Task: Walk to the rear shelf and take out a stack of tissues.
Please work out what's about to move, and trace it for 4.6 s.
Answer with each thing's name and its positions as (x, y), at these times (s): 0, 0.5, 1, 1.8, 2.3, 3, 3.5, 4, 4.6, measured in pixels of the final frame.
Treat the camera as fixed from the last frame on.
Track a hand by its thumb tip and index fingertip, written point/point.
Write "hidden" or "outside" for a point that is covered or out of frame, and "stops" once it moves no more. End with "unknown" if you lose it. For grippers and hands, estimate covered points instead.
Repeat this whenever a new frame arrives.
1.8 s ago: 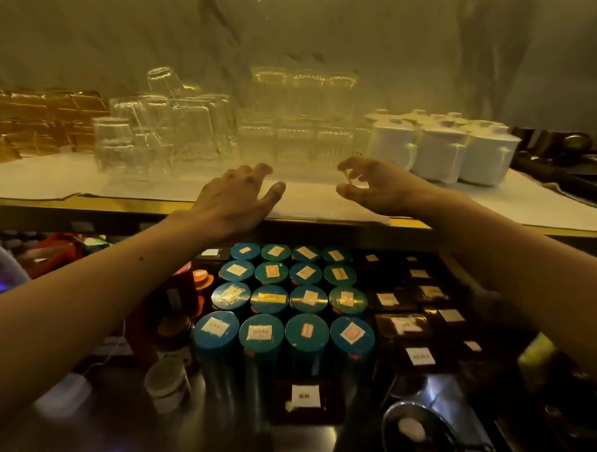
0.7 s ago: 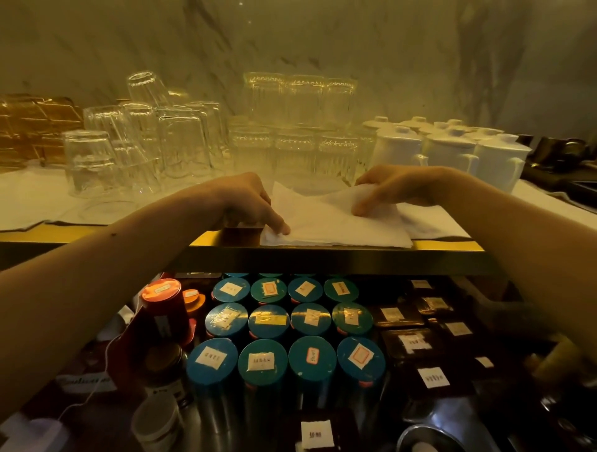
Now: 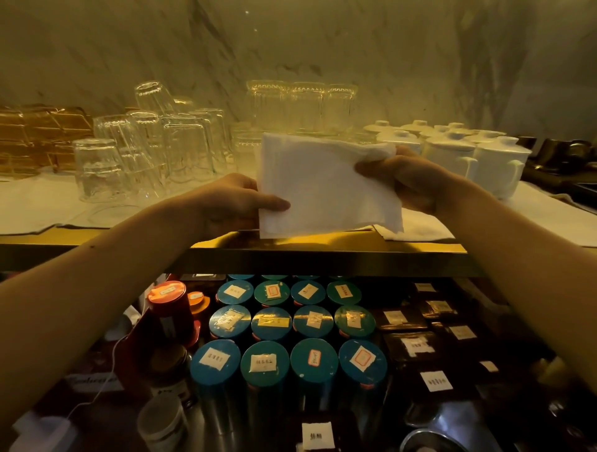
stack of white tissues: (326, 185) (345, 181) (381, 211) hidden hidden hidden hidden hidden hidden
left hand: (284, 207)/(282, 202) (311, 207)/(316, 194) (322, 227)/(331, 216) outside unknown
right hand: (356, 169)/(344, 159) (376, 161)/(363, 147) (444, 191)/(428, 177) unknown

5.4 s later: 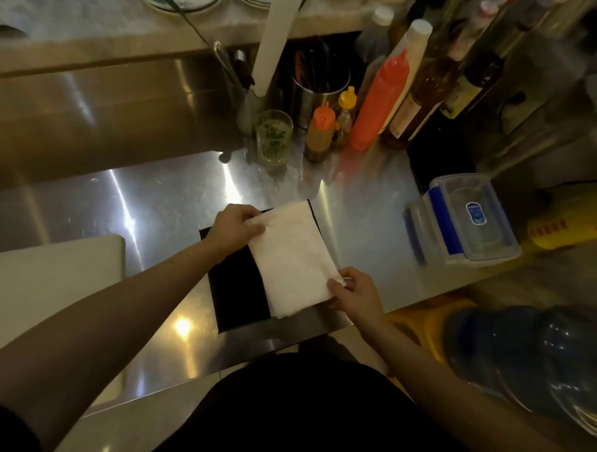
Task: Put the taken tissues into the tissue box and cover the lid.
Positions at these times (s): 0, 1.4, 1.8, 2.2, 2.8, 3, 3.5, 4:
stack of white tissues: (292, 258) (296, 256) (291, 245) (292, 248) (292, 253) (292, 253) (293, 255) (310, 260)
black tissue box with hinged lid: (261, 270) (261, 270) (264, 265) (264, 263) (266, 261) (266, 261) (266, 261) (282, 262)
left hand: (261, 226)/(265, 220) (272, 219)/(272, 210) (316, 262)/(302, 230) (321, 265)/(309, 229) (321, 271)/(309, 234) (322, 273)/(307, 230) (320, 280)/(301, 225) (303, 259)/(289, 226)
right hand: (331, 280)/(331, 280) (327, 276)/(337, 276) (324, 275)/(337, 274) (329, 276)/(338, 268) (332, 268)/(338, 257) (330, 267)/(335, 255) (327, 267)/(326, 254) (340, 254)/(332, 253)

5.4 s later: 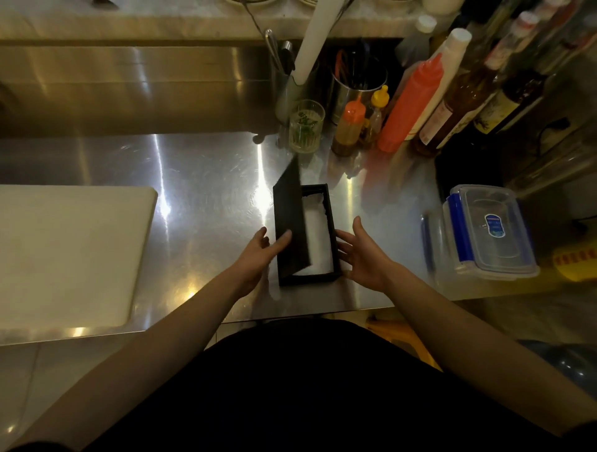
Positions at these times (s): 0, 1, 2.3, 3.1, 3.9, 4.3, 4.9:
stack of white tissues: (315, 235) hidden (282, 205) (282, 233) (280, 222) (280, 222) (280, 235)
black tissue box with hinged lid: (304, 233) (301, 227) (288, 220) (285, 238) stops
left hand: (291, 231)/(271, 226) (291, 227)/(279, 219) (261, 220)/(256, 204) (269, 255)/(253, 230) (266, 257)/(254, 233) stops
right hand: (354, 217)/(331, 233) (328, 237)/(321, 228) (307, 209)/(309, 195) (286, 245)/(291, 220) (277, 243)/(280, 226) (282, 235)/(284, 225) (276, 226)/(278, 229)

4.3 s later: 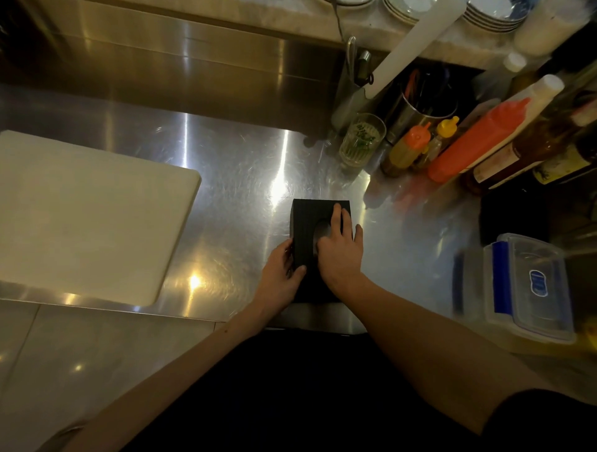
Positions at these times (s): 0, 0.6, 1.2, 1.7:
stack of white tissues: (321, 235) (320, 249) (324, 248) (326, 248)
right hand: (321, 248)/(323, 238) (318, 239)/(319, 242) (324, 237)/(325, 238) (324, 244)/(333, 225)

